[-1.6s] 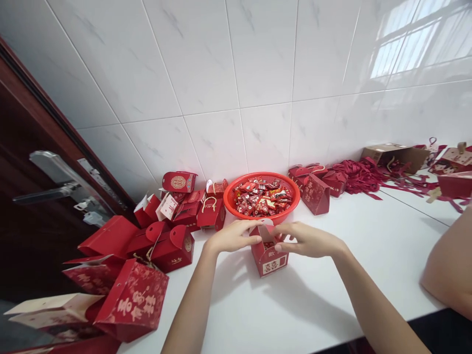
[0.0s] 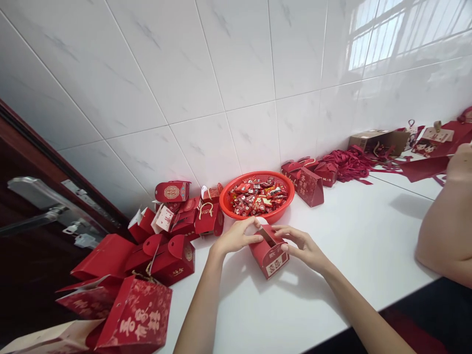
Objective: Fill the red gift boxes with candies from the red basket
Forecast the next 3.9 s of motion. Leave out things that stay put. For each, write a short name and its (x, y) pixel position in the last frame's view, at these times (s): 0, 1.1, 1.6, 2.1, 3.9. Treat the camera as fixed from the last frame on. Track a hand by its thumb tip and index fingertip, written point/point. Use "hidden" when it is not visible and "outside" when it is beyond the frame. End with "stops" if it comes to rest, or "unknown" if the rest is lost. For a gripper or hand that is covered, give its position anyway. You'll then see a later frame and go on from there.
small red gift box with handle and white label: (269, 252) (271, 250) (270, 251) (267, 253) (320, 187)
red floral gift box with gold characters: (137, 316) (137, 316) (137, 316) (137, 316) (194, 277)
left hand: (265, 237)/(259, 233) (264, 242)/(261, 243) (265, 242)/(262, 242) (265, 242)/(263, 243) (171, 275)/(167, 261)

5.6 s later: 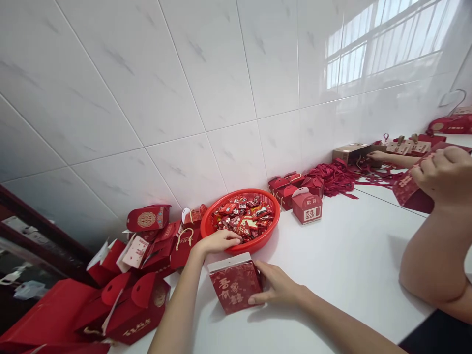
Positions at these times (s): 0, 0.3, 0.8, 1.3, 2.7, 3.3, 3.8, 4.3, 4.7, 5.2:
handful of wrapped candies: hidden hidden hidden hidden hidden hidden (246, 211) (255, 206) (255, 207) (243, 215)
left hand: (242, 242)/(244, 240) (247, 248)/(249, 232) (245, 247)/(250, 238) (246, 246)/(252, 237) (237, 227)/(240, 214) (232, 220)/(231, 207) (231, 218)/(228, 208) (232, 212)/(233, 207) (237, 218)/(231, 205) (242, 224)/(240, 213)
right hand: (249, 305)/(243, 271) (250, 306)/(243, 264) (252, 300)/(246, 264) (251, 300)/(244, 264) (253, 304)/(246, 267) (245, 231)/(242, 219) (243, 218)/(243, 213) (249, 207)/(253, 206) (248, 207)/(252, 201) (241, 217)/(242, 217)

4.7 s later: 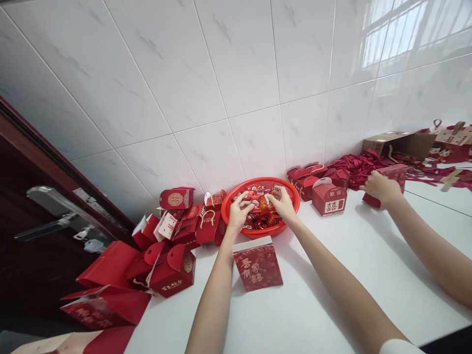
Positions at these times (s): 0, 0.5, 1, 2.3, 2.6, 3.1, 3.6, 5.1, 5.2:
handful of wrapped candies: (274, 195) (262, 201) (272, 196) (275, 194) (275, 194) (279, 196) (275, 196) stops
left hand: (256, 204)/(250, 191) (261, 209)/(259, 200) (255, 221)/(260, 216) (262, 231)/(265, 229) (262, 230)/(265, 230) (263, 204)/(267, 206) (258, 198)/(261, 195) (260, 199)/(266, 202) (259, 200)/(265, 200)
right hand: (267, 194)/(271, 189) (260, 202)/(261, 203) (267, 194)/(272, 200) (268, 192)/(269, 196) (269, 191)/(269, 195) (279, 186)/(278, 190) (273, 187)/(274, 194) stops

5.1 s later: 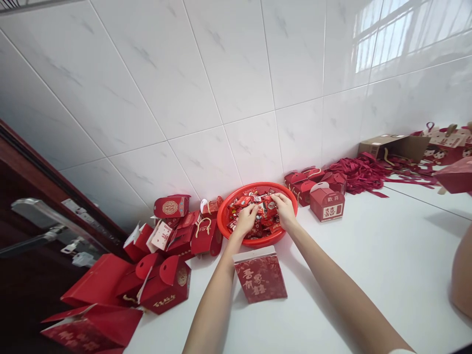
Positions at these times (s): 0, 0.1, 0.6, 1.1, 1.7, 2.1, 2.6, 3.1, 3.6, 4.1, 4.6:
left hand: (257, 206)/(263, 209) (256, 207)/(263, 207) (255, 206)/(257, 197) (252, 202)/(253, 199) (251, 202)/(252, 197) (255, 202)/(255, 198) (261, 206)/(259, 210) (257, 205)/(256, 206) (252, 202)/(255, 202) (252, 216)/(257, 220) (265, 236)/(266, 235)
right hand: (270, 194)/(271, 199) (269, 194)/(270, 199) (264, 197)/(267, 202) (259, 202)/(261, 206) (257, 206)/(263, 207) (262, 200)/(266, 204) (259, 205)/(264, 207) (263, 204)/(261, 198) (260, 208)/(260, 199) (264, 202)/(267, 195) (267, 201)/(270, 194)

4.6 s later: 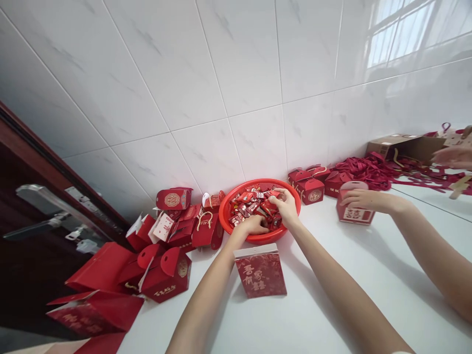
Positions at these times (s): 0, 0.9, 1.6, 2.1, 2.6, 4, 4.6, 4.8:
left hand: (266, 233)/(267, 231) (264, 211)/(264, 217) (248, 197)/(251, 197) (250, 200)/(255, 195) (264, 226)/(273, 229) (273, 212)/(274, 204) (277, 221)/(283, 214) (280, 213)/(283, 215)
right hand: (270, 198)/(273, 191) (275, 195)/(279, 189) (272, 194)/(277, 190) (272, 194)/(277, 189) (272, 196)/(276, 188) (280, 191)/(284, 189) stops

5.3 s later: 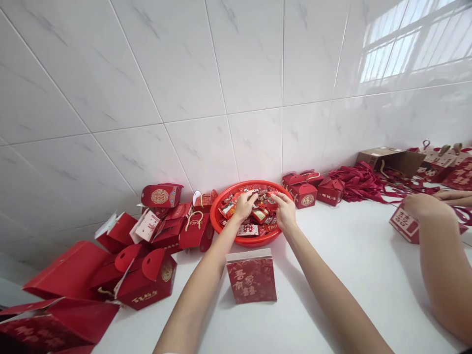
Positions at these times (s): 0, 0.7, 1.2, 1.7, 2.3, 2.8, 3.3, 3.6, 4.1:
left hand: (257, 194)/(260, 199) (255, 217)/(265, 207) (260, 217)/(266, 214) (259, 217)/(266, 212) (256, 195)/(257, 193) (255, 193)/(257, 191) (256, 193)/(260, 191) (251, 191)/(257, 195) (269, 228)/(268, 224)

